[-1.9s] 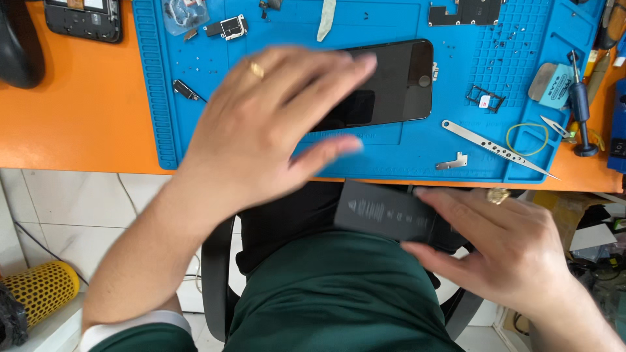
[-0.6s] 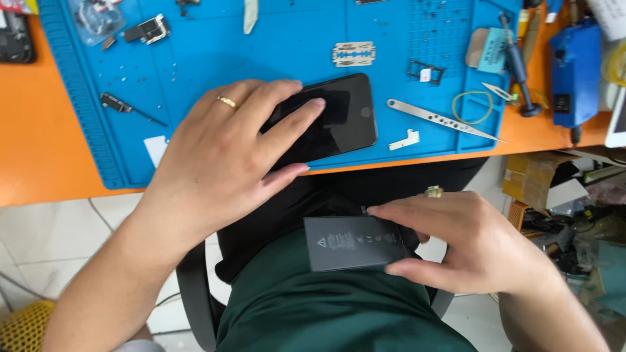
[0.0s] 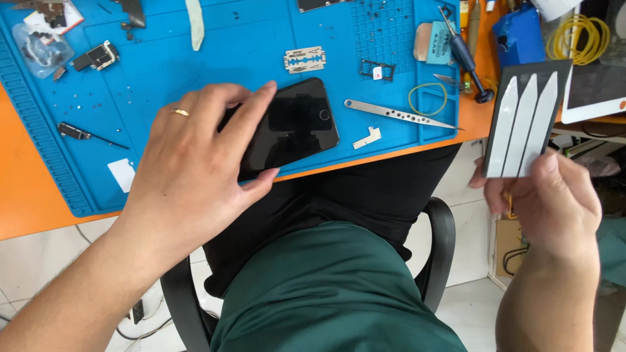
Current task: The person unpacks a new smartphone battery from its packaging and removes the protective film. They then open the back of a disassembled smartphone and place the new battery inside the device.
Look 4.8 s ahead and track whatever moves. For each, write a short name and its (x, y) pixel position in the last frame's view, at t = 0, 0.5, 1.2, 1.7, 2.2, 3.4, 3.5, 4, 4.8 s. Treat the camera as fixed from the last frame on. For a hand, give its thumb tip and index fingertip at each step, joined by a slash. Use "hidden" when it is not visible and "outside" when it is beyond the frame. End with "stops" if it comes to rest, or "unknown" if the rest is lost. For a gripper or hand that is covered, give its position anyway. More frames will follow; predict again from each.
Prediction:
black smartphone battery: (525, 119) (497, 97) (477, 114) (474, 96) stops
black smartphone: (272, 129) (272, 130) (275, 127) (269, 127) (272, 128) (268, 134) (261, 137) (237, 127) (245, 123)
left hand: (271, 170)/(268, 88) (273, 171)/(263, 77) (270, 180)/(267, 91) (265, 174)/(268, 97) (268, 177)/(270, 93) (251, 154)/(253, 113) (226, 138)/(242, 113) (200, 106)/(218, 87) (179, 90)/(211, 71)
right hand: (543, 162)/(486, 167) (539, 115)/(497, 171) (508, 153)/(476, 164) (499, 129)/(476, 150) (589, 180)/(536, 191) (327, 144)/(297, 83) (321, 123)/(294, 83) (313, 142)/(306, 128) (270, 151)/(276, 110)

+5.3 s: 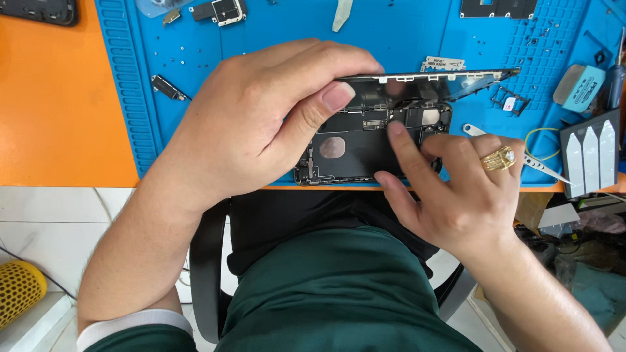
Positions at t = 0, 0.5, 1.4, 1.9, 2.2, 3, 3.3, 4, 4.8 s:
black smartphone battery: (590, 156) (590, 156) (590, 156) (590, 156) (590, 156) (590, 156) (590, 156) outside (384, 163)
black smartphone: (374, 137) (373, 135) (371, 134) (364, 137) (364, 138) (380, 134) (420, 141) (409, 144) (381, 126)
left hand: (345, 93)/(373, 72) (348, 112)/(374, 76) (325, 132)/(375, 77) (272, 168)/(371, 84) (271, 170)/(371, 84) (308, 168)/(378, 78) (338, 154)/(356, 76) (344, 136)/(351, 67) (358, 111)/(378, 59)
right hand: (379, 173)/(393, 127) (368, 166)/(373, 135) (370, 164)/(371, 133) (364, 169)/(369, 136) (319, 202)/(331, 181) (378, 169)/(399, 121) (502, 196)/(525, 157) outside (435, 159)/(422, 140)

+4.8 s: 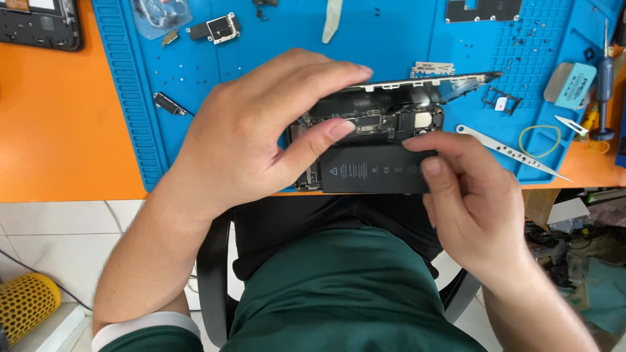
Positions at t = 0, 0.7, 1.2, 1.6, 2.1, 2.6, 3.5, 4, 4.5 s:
left hand: (347, 123)/(363, 75) (338, 98)/(358, 60) (376, 182)/(357, 140) (388, 252)/(386, 110) (381, 249)/(370, 123) (394, 251)/(374, 125) (392, 251)/(369, 123) (392, 253)/(359, 129) (402, 246)/(373, 127)
right hand: (428, 164)/(415, 145) (428, 166)/(388, 153) (415, 153)/(383, 148) (422, 154)/(384, 148) (420, 159)/(385, 152) (429, 158)/(385, 151) (414, 169)/(387, 155) (425, 162)/(385, 152) (427, 162)/(385, 152)

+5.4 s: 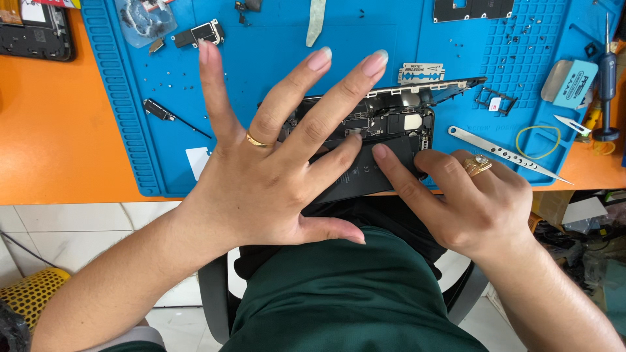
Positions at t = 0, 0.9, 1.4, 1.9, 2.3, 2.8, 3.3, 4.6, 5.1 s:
left hand: (378, 256)/(344, 142) (385, 258)/(360, 121) (376, 269)/(402, 101) (378, 262)/(367, 114) (389, 252)/(371, 115) (383, 259)/(364, 124) (375, 264)/(367, 124) (388, 257)/(364, 124) (382, 244)/(371, 124)
right hand: (411, 161)/(375, 151) (415, 155)/(377, 147) (420, 156)/(378, 148) (414, 158)/(376, 147) (417, 156)/(376, 147) (428, 159)/(376, 148) (423, 157)/(376, 147) (405, 163)/(378, 149) (388, 186)/(393, 165)

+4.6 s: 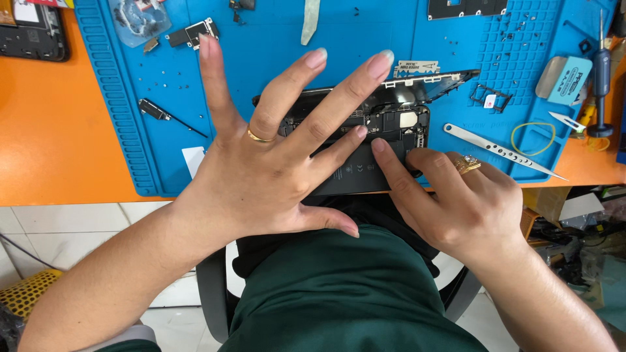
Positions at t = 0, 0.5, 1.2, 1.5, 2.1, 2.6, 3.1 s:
black smartphone battery: (356, 168) (360, 161) (357, 159) (350, 159) stops
black smartphone: (356, 135) (354, 136) (352, 138) (350, 142) (350, 139) (347, 139) (342, 142)
left hand: (384, 254)/(360, 122) (378, 242)/(366, 122) (339, 156)/(393, 136) (311, 112)/(352, 87) (302, 88)/(321, 71) (288, 90)/(321, 73) (288, 94)/(320, 77)
right hand: (401, 161)/(374, 147) (383, 183)/(389, 162) (376, 188)/(379, 156) (373, 183)/(379, 164) (397, 176)/(385, 170) (385, 167)/(380, 169) (390, 170)/(378, 170)

